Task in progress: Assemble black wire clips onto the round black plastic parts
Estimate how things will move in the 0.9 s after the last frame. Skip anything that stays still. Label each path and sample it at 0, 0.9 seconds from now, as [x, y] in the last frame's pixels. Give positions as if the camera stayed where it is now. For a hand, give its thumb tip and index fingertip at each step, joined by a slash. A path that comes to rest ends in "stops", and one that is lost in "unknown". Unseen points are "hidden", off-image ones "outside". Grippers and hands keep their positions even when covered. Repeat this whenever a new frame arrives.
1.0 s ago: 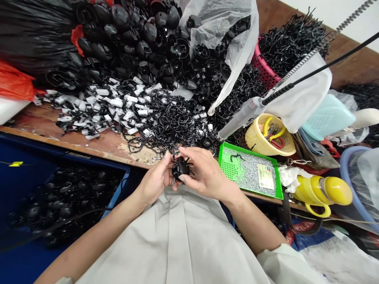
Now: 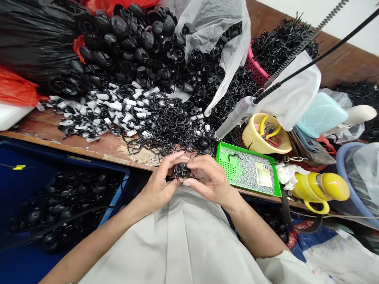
round black plastic part: [181, 170] [190, 159]
left hand: [185, 178]/[183, 155] [193, 171]/[192, 157]
right hand: [186, 182]/[186, 173] [193, 161]/[192, 170]

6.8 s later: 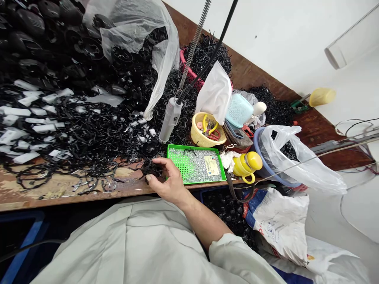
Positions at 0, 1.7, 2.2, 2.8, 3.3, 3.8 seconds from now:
round black plastic part: [153, 169] [151, 168] [149, 169] [135, 175] [109, 179] [102, 186]
right hand: [148, 179]/[152, 162] [147, 178]/[151, 161] [147, 179]/[150, 162] [133, 183]/[138, 163] [125, 183]/[115, 169] [123, 181]/[118, 174]

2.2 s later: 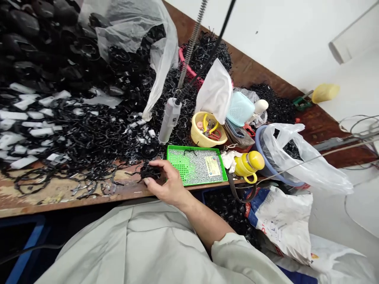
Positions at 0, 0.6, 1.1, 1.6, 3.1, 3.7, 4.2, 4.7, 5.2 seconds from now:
round black plastic part: [150, 171] [136, 177] [110, 182] [103, 189] [163, 172] [163, 172] [163, 173] [162, 175] [164, 176]
grey electric screwdriver: [169, 121] [169, 121] [169, 121] [169, 121] [199, 131] [204, 132] [205, 133] [199, 135] [197, 130]
right hand: [148, 181]/[151, 164] [134, 186]/[139, 165] [126, 186]/[116, 172] [124, 184]/[119, 177] [181, 140]/[186, 134] [183, 140]/[189, 132] [177, 145]/[180, 137] [171, 148]/[172, 140] [177, 140]/[182, 138]

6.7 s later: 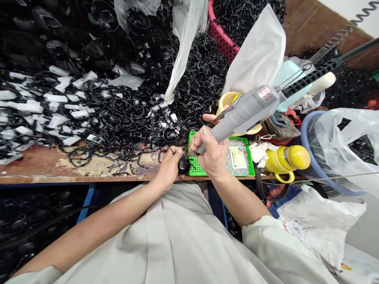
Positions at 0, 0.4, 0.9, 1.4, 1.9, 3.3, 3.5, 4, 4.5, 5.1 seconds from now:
round black plastic part: [184, 165] [183, 165] [181, 165] [183, 166] [185, 167] [181, 161] [180, 162] [181, 163] [181, 162] outside
grey electric screwdriver: [242, 116] [241, 117] [242, 119] [252, 119] [239, 121] [255, 114] [236, 115] [225, 115] [220, 127] [214, 138]
left hand: [184, 151]/[181, 156] [184, 151]/[181, 156] [181, 151]/[181, 156] [187, 152]/[183, 157] [185, 153]/[183, 158] [191, 163]/[183, 157] [190, 165]/[184, 156] [190, 167]/[185, 155] [188, 166]/[184, 158] [16, 232]/outside
right hand: [202, 129]/[204, 120] [202, 128]/[205, 119] [204, 128]/[207, 119] [208, 131]/[213, 120] [196, 134]/[201, 129] [210, 127]/[216, 112] [194, 130]/[200, 113] [187, 131]/[193, 115] [182, 138]/[190, 134] [197, 142]/[200, 131]

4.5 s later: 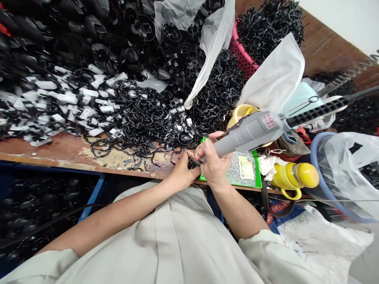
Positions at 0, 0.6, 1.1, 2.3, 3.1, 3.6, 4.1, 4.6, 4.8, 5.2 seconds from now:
round black plastic part: [193, 163] outside hidden hidden hidden hidden hidden hidden hidden hidden
grey electric screwdriver: [244, 135] [237, 144] [219, 124] [215, 117] stops
small white and black component: hidden hidden hidden hidden hidden [117, 136] [151, 153] [154, 161] [149, 157] [154, 161]
left hand: [200, 168]/[197, 160] [52, 208]/[21, 189] [143, 169]/[145, 167] [151, 162]/[152, 163] [91, 141]/[96, 137] [116, 143]/[117, 136] [155, 161]/[156, 148] [157, 167]/[158, 156] [153, 163]/[154, 152] [155, 170]/[158, 159]
right hand: [205, 141]/[211, 138] [217, 146]/[220, 136] [199, 136]/[209, 127] [169, 168]/[163, 163] [156, 168]/[157, 166] [152, 159]/[152, 156] [155, 152]/[156, 152] [160, 157]/[156, 155] [156, 161]/[156, 163] [163, 163]/[164, 167]

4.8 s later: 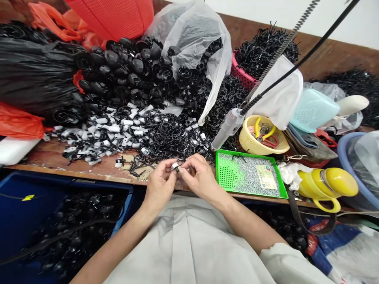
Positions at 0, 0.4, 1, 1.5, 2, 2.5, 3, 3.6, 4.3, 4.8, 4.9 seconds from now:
round black plastic part: [201, 150] [201, 150] [201, 150] [201, 150] [200, 150] [185, 193] [168, 181] [175, 182] [172, 183] [170, 183] [174, 182]
small white and black component: [175, 166] [179, 170] [183, 176] [191, 167] [221, 167] [186, 191] [163, 175] [173, 176] hidden hidden hidden
left hand: [179, 172]/[178, 162] [180, 177]/[182, 168] [188, 179]/[188, 172] [196, 171]/[196, 167] [202, 150]/[206, 146] [189, 191]/[188, 185] [170, 179]/[164, 172] [179, 181]/[175, 174] [178, 185]/[173, 178] [176, 182]/[172, 176] [179, 181]/[176, 174]
right hand: [181, 169]/[182, 171] [187, 171]/[188, 175] [188, 175]/[183, 175] [196, 176]/[191, 165] [218, 174]/[224, 166] [187, 199]/[188, 188] [191, 174]/[193, 175] [181, 184]/[176, 175] [179, 193]/[172, 182] [187, 176]/[186, 176] [188, 176]/[186, 177]

